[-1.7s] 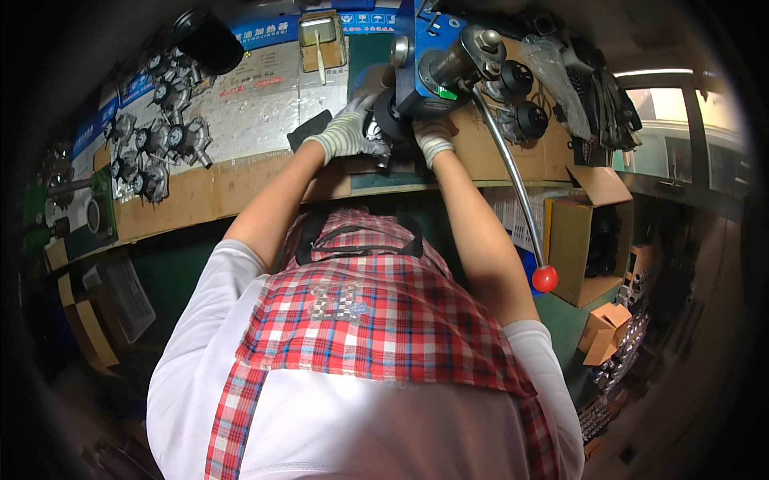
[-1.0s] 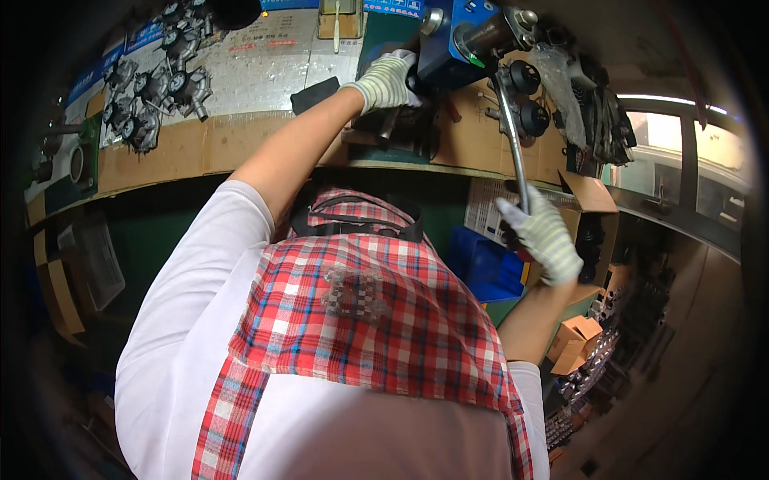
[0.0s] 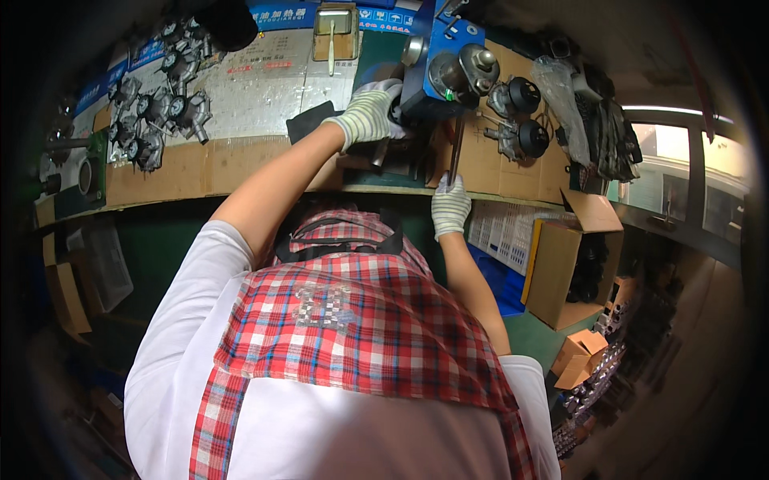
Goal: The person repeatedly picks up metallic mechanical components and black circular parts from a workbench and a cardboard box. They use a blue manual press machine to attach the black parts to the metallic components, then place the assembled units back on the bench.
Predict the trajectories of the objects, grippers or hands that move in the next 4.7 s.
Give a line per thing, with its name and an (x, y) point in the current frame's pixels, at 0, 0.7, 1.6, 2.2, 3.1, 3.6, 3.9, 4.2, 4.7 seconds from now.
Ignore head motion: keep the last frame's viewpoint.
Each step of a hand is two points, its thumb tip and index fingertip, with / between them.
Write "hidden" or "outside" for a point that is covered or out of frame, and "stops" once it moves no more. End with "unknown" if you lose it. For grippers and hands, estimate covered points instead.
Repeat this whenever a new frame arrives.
press lever with red knob: (457, 154) (452, 160) (505, 190) stops
metal component with black cap: (394, 120) (399, 128) (279, 108) (226, 122) (484, 181) (488, 161) stops
silver metal motor housing: (186, 114) (186, 114) (186, 114) (186, 114) (186, 114) (189, 113) (215, 126) (211, 127) (225, 128)
silver metal motor housing: (154, 109) (154, 109) (154, 109) (154, 109) (154, 109) (154, 109) (154, 109) (159, 114) (168, 115)
left hand: (400, 135)/(397, 85) (394, 98)/(387, 90) (242, 110)/(262, 111) (227, 127)/(250, 110) (241, 147)/(246, 147) (197, 114)/(178, 96) (221, 135)/(205, 104) (186, 126)/(174, 104) (167, 112)/(162, 103)
right hand: (442, 174)/(447, 178) (441, 196)/(446, 194) (280, 145)/(322, 107) (260, 165)/(245, 141) (501, 172)/(482, 172) (486, 193)/(475, 197) (323, 148)/(331, 150) (268, 82)/(284, 81) (232, 125)/(248, 122)

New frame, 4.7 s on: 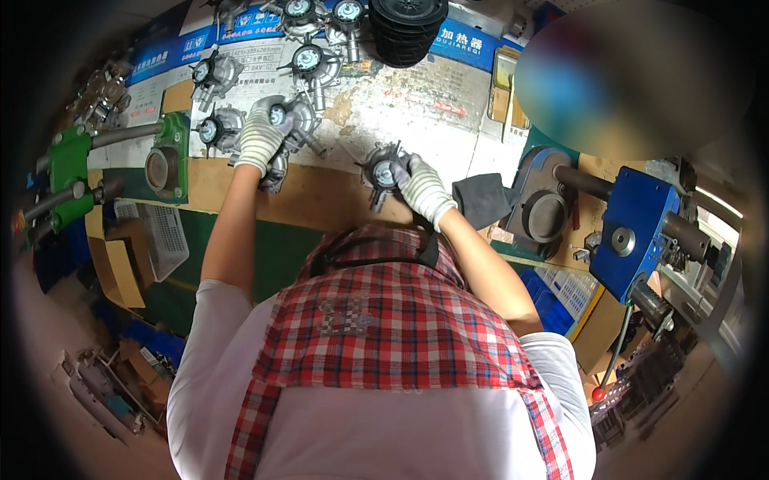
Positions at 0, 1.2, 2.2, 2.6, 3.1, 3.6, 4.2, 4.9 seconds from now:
silver metal motor housing: (386, 170) (431, 175) (379, 161) (357, 159) (403, 172) (500, 265) (543, 229) (546, 224)
black round impeller: hidden (404, 4) (404, 4) (398, 2) (460, 189) (508, 220) (543, 198) (547, 196)
thin white brush: (509, 108) (471, 147) (509, 97) (503, 102) stops
left hand: (292, 117)/(281, 101) (440, 181)/(439, 177) (373, 180)/(389, 153) (367, 162)/(364, 149) (424, 178)/(418, 135) (512, 242)/(512, 226) (548, 220)/(558, 192) (554, 232)/(567, 182)
right hand: (393, 167)/(406, 163) (498, 164)/(487, 142) (507, 104)/(520, 111) (388, 28)/outside (531, 201)/(506, 159) (559, 233)/(545, 219) (562, 201)/(569, 187) (561, 199)/(584, 194)

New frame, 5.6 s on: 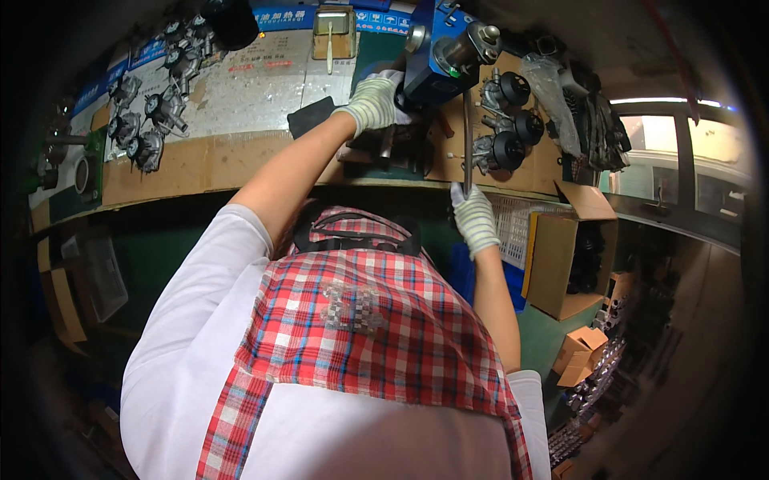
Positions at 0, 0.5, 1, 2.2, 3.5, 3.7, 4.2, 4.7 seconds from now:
press lever with red knob: (467, 150) (461, 142) (475, 145) (469, 142) (464, 140) (460, 137) (444, 134) (506, 150)
silver metal motor housing: (392, 120) (389, 120) (389, 123) (389, 123) (390, 125) (388, 124) (389, 126) (383, 143)
black round impeller: (405, 102) (401, 102) (407, 97) (409, 97) (411, 101) (405, 100) (395, 106) (387, 119)
left hand: (409, 118)/(401, 79) (404, 119)/(396, 78) (411, 116)/(400, 74) (410, 116)/(400, 79) (411, 121)/(405, 78) (407, 122)/(401, 76) (390, 99)/(372, 97) (382, 104)/(358, 111)
right hand: (452, 180)/(456, 192) (450, 176)/(450, 187) (459, 183)/(460, 203) (453, 177)/(454, 192) (451, 166)/(453, 173) (447, 160)/(450, 162) (434, 150)/(438, 152) (535, 196)/(482, 187)

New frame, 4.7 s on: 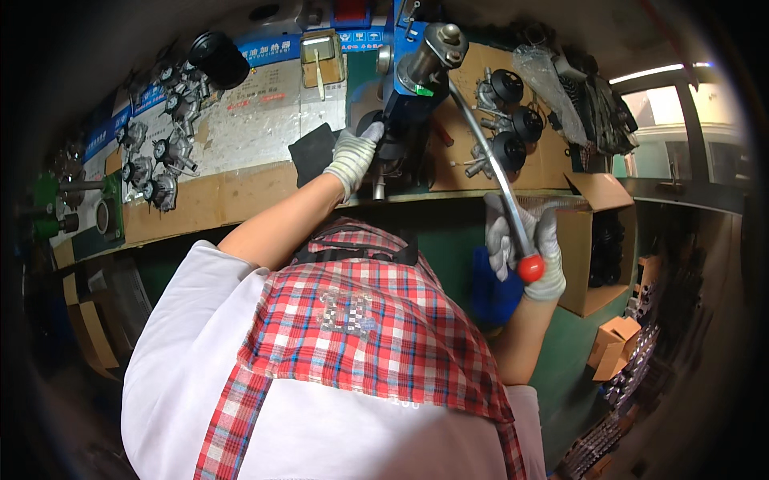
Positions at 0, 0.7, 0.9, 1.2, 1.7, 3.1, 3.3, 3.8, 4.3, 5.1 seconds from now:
silver metal motor housing: (384, 162) (280, 106) (249, 114) (256, 113) (270, 124) hidden hidden hidden hidden hidden
black round impeller: (387, 137) (290, 159) (259, 170) (263, 168) (273, 172) hidden hidden hidden hidden hidden
silver metal motor housing: (173, 151) (173, 151) (173, 151) (173, 151) (173, 151) (169, 165) (201, 154) (269, 172) (252, 136) (241, 144)
thin white brush: (318, 73) (318, 73) (318, 73) (318, 73) (318, 73) (318, 73) (318, 73) (326, 71) (252, 89) (281, 86)
left hand: (376, 125)/(358, 133) (234, 130)/(266, 141) (223, 127)/(255, 135) (244, 136)/(267, 118) (273, 142)/(292, 120) (180, 150)/(163, 145) (208, 155)/(195, 141) (259, 204)/(248, 159) (255, 135)/(258, 141) (244, 146)/(246, 148)
right hand: (531, 203)/(480, 199) (293, 171)/(312, 124) (270, 175)/(277, 132) (280, 172)/(267, 138) (298, 174)/(274, 154) (427, 181)/(431, 186) (330, 175)/(339, 175) (326, 77)/(341, 78) (276, 95)/(274, 85) (289, 87)/(294, 97)

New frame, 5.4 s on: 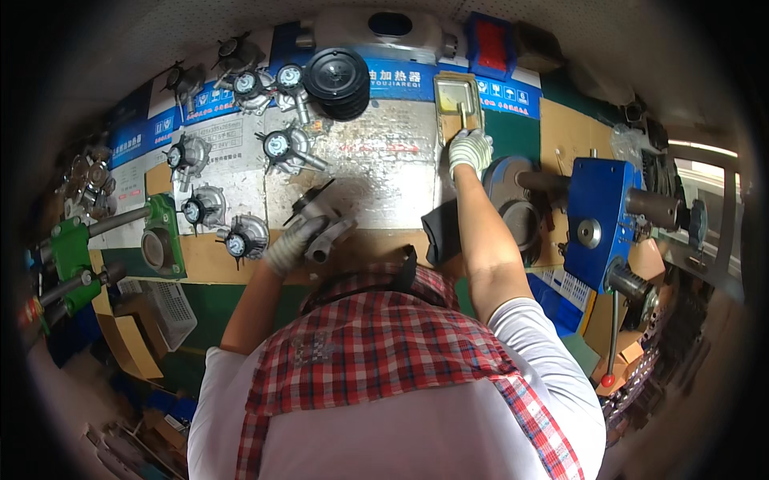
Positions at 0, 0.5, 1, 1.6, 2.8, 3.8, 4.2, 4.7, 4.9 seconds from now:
press lever with red knob: (614, 334) (614, 334) (614, 334) (614, 334) (614, 334) (578, 262) (558, 238) (574, 267) (610, 326)
silver metal motor housing: (320, 221) (292, 197) (367, 212) (505, 283) (531, 245) (527, 249) (518, 241) (512, 228) (523, 241)
black round impeller: (335, 74) (324, 80) (399, 249) (501, 230) (538, 216) (536, 213) (524, 217) (523, 209) (535, 219)
left hand: (325, 248)/(327, 221) (308, 216)/(291, 196) (396, 230)/(378, 184) (514, 282)/(501, 266) (535, 236)/(536, 192) (536, 234)/(536, 191) (520, 234)/(503, 194) (520, 208)/(497, 185) (535, 221)/(507, 205)
right hand: (463, 129)/(473, 135) (330, 92)/(326, 75) (418, 230)/(415, 197) (523, 252)/(535, 224) (550, 205)/(550, 192) (561, 281)/(560, 280) (544, 246)/(549, 241) (554, 293)/(552, 281) (609, 347)/(592, 315)

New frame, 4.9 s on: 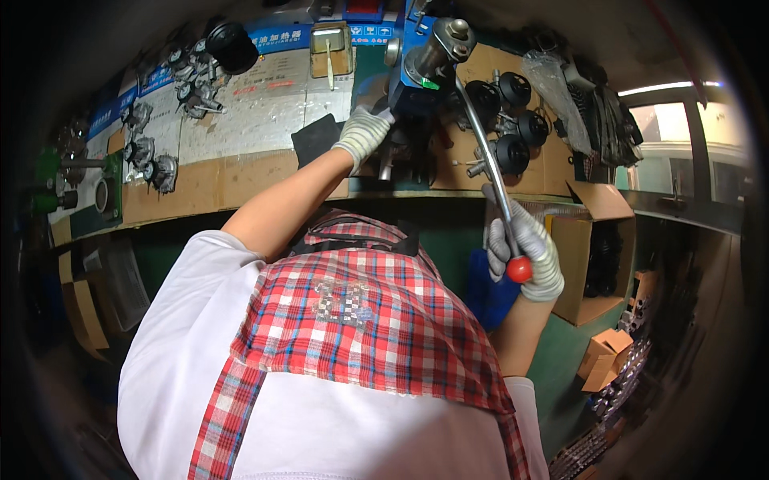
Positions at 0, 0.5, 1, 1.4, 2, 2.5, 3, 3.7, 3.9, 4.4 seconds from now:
silver metal motor housing: (394, 142) (345, 160) (248, 105) (255, 104) (304, 124) (524, 214) (540, 169) hidden hidden hidden
black round impeller: (406, 119) (342, 135) (263, 156) (266, 158) (298, 181) (534, 202) (551, 163) hidden hidden hidden
silver metal motor housing: (161, 173) (161, 173) (161, 173) (161, 173) (161, 173) (161, 173) (161, 173) (185, 163) (246, 159) (289, 161)
left hand: (397, 113)/(376, 113) (336, 143)/(314, 129) (236, 123)/(254, 107) (253, 126)/(265, 111) (296, 122)/(321, 130) (252, 135)/(266, 146) (208, 185)/(208, 191) (198, 168)/(180, 156) (229, 169)/(220, 156) (265, 192)/(272, 154)
right hand: (515, 216)/(484, 189) (344, 129)/(350, 130) (276, 163)/(268, 124) (281, 160)/(267, 130) (319, 191)/(305, 149) (541, 194)/(550, 204) (556, 173)/(554, 175) (345, 197)/(349, 193) (322, 104)/(329, 101) (335, 65)/(351, 70)

